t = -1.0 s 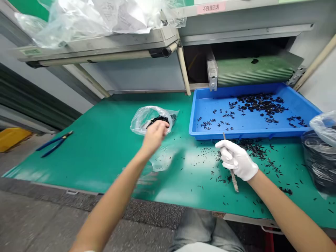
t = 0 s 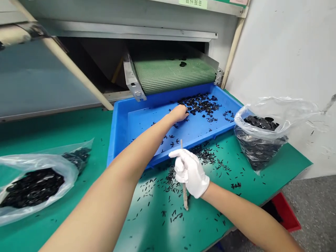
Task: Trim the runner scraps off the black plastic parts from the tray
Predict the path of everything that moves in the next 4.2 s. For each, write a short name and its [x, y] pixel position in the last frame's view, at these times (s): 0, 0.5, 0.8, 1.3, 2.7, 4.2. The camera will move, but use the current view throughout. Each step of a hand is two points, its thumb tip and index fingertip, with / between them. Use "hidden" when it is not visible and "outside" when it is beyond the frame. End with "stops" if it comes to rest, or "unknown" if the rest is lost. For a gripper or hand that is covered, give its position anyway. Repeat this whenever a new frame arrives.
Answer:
thin metal trimming knife: [184, 176] [190, 176] [169, 178] [165, 185] [187, 162] [168, 182]
handful of black plastic parts: hidden [160, 156] [159, 187] [155, 195] hidden [150, 188]
right hand: [180, 151]/[173, 157] [176, 154]/[172, 148] [157, 190]/[160, 188] [152, 197]/[157, 195] [177, 156]/[186, 169] [152, 194]/[149, 186]

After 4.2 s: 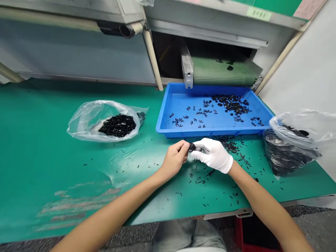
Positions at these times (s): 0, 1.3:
left hand: [192, 145]/[186, 156] [191, 139]/[188, 147]
right hand: [192, 152]/[190, 147] [208, 149]/[204, 149]

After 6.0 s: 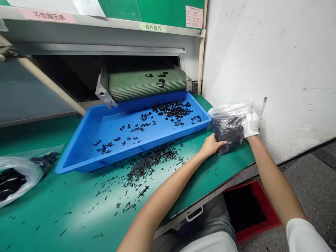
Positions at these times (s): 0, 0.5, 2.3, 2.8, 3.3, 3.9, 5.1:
thin metal trimming knife: hidden [254, 128] hidden hidden [203, 150] hidden hidden
wide-open clear bag partly filled with black parts: [18, 178] [18, 178] hidden [29, 207] [49, 218] [24, 223] [24, 223]
clear bag full of black parts: [229, 128] [231, 131] hidden hidden [225, 121] stops
handful of black plastic parts: hidden hidden hidden hidden outside hidden [162, 166]
left hand: [226, 141]/[218, 135] [217, 111]/[217, 116] unknown

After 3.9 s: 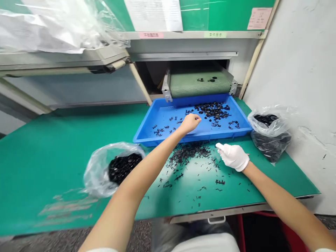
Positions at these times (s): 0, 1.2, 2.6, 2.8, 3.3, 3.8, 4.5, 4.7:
thin metal trimming knife: hidden hidden [210, 154] [214, 151] [218, 143] [229, 133] [218, 164] [216, 161]
handful of black plastic parts: hidden [201, 160] [198, 159] [190, 152] [206, 110] [200, 111] [203, 160] [204, 156]
left hand: [200, 120]/[201, 123] [200, 157]/[196, 167] [198, 154]/[196, 166] [191, 146]/[186, 149] [207, 113]/[207, 112] [206, 132]/[206, 135] [204, 163]/[206, 161] [204, 161]/[207, 152]
right hand: [219, 151]/[215, 145] [228, 141]/[226, 135] [205, 149]/[210, 158] [212, 153]/[214, 157] [214, 141]/[215, 147] [223, 130]/[222, 135] [204, 160]/[206, 160] [205, 157]/[210, 154]

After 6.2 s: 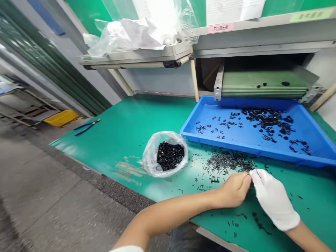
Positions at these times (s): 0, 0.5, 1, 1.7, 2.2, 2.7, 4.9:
thin metal trimming knife: [258, 176] [264, 169] [267, 163] [271, 175] [267, 179] [274, 170] hidden
handful of black plastic parts: [250, 178] [237, 118] [250, 114] [255, 183] [254, 183] [258, 177] hidden
left hand: [253, 179]/[247, 188] [241, 115]/[243, 114] [251, 118]/[249, 117] [264, 176]/[255, 188] [262, 186]/[250, 195] [263, 178]/[259, 188] unknown
right hand: [254, 172]/[253, 179] [262, 168]/[260, 173] [266, 162]/[263, 165] [258, 179]/[254, 177] [256, 182]/[255, 185] [264, 168]/[264, 179] unknown

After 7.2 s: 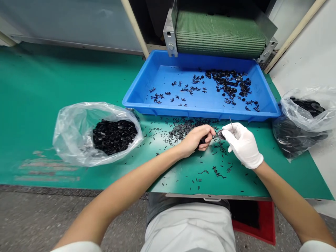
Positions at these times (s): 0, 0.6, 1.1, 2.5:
thin metal trimming knife: [234, 132] [225, 136] [228, 132] [230, 146]
handful of black plastic parts: [214, 137] [217, 145] [199, 85] [209, 142]
left hand: [213, 129]/[214, 134] [220, 142]/[213, 152] [207, 79]/[208, 77] [217, 136]/[204, 143]
right hand: [222, 132]/[222, 131] [219, 136]/[220, 146] [224, 133]/[224, 139] [212, 140]/[210, 134]

